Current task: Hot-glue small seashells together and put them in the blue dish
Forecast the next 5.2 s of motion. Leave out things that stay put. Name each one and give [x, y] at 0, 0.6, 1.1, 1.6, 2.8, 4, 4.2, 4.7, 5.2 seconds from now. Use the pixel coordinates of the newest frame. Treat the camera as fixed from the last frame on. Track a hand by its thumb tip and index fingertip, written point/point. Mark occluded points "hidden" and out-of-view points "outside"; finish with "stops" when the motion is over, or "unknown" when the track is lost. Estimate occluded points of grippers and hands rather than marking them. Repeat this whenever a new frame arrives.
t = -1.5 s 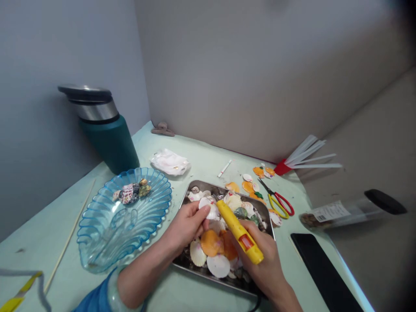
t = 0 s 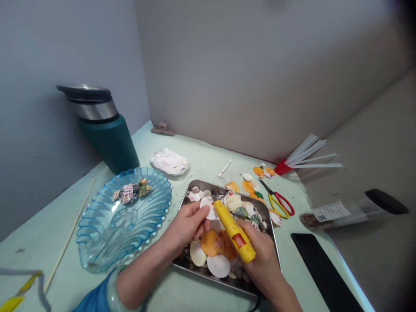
yellow hot glue gun: [235, 232] [236, 233] [239, 233] [238, 233] [265, 224] [252, 209] [252, 209] [254, 209] [229, 227]
white scallop shell with pink spot: [209, 208] [207, 207] [206, 204] [206, 204] [211, 210] [216, 216] [217, 216] [211, 210] [205, 205]
left hand: [213, 205]/[208, 222] [211, 203]/[208, 223] [206, 201]/[205, 220] [207, 201]/[205, 219] [215, 206]/[208, 226] [220, 212]/[211, 231] [221, 214]/[211, 232] [215, 207]/[208, 225] [209, 200]/[206, 221]
right hand: [233, 236]/[231, 229] [233, 238]/[231, 229] [235, 236]/[233, 229] [235, 236]/[232, 229] [244, 228]/[246, 223] [230, 213]/[230, 212] [230, 213]/[230, 211] [234, 214]/[233, 209] [231, 233]/[226, 226]

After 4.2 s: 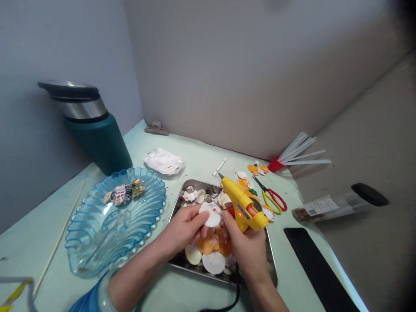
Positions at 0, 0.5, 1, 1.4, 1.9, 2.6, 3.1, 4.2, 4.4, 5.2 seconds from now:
yellow hot glue gun: [245, 206] [247, 206] [223, 225] [219, 226] [219, 228] [217, 228] [220, 226] [228, 227] stops
white scallop shell with pink spot: [211, 214] [205, 209] [199, 204] [198, 203] [198, 204] [197, 204] [198, 202] [200, 203] stops
left hand: [215, 212]/[206, 231] [209, 205]/[203, 224] [203, 199]/[200, 220] [201, 196]/[200, 219] [199, 195]/[199, 220] [198, 195]/[199, 220] [196, 195]/[198, 218] [199, 198]/[201, 220] [203, 199]/[201, 221] [205, 200]/[201, 222]
right hand: [224, 210]/[224, 209] [228, 211]/[227, 207] [225, 230]/[220, 224] [222, 231]/[218, 221] [226, 233]/[219, 219] [223, 231]/[220, 221] [223, 230]/[221, 221] [223, 231]/[222, 227] stops

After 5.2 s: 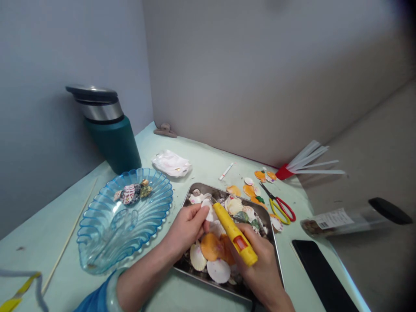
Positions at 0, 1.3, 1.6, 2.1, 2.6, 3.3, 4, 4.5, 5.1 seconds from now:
yellow hot glue gun: [235, 235] [240, 234] [241, 234] [244, 233] [246, 235] [245, 232] [240, 234] [240, 235] [250, 229]
right hand: [229, 239]/[228, 235] [233, 238]/[230, 236] [234, 237]/[231, 234] [235, 235]/[234, 236] [234, 236]/[233, 234] [235, 235]/[234, 234] [234, 238]/[231, 235] [232, 239]/[230, 234] [238, 232]/[239, 229]

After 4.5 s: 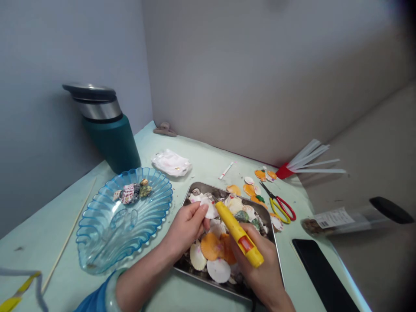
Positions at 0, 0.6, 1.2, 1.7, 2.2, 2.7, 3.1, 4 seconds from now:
yellow hot glue gun: [240, 235] [251, 229] [258, 227] stops
white scallop shell with pink spot: [209, 209] [210, 209] [207, 209] [113, 186] [120, 192] [123, 189] [123, 191] [113, 198]
left hand: [211, 204]/[208, 225] [215, 211]/[209, 221] [206, 208]/[209, 227] [109, 195]/[118, 191] [113, 205]/[113, 191] [124, 192]/[122, 176] [125, 196]/[125, 178] [118, 199]/[113, 186]
right hand: [232, 238]/[231, 234] [238, 232]/[239, 229] [240, 232]/[246, 226] [242, 232]/[247, 226] unknown

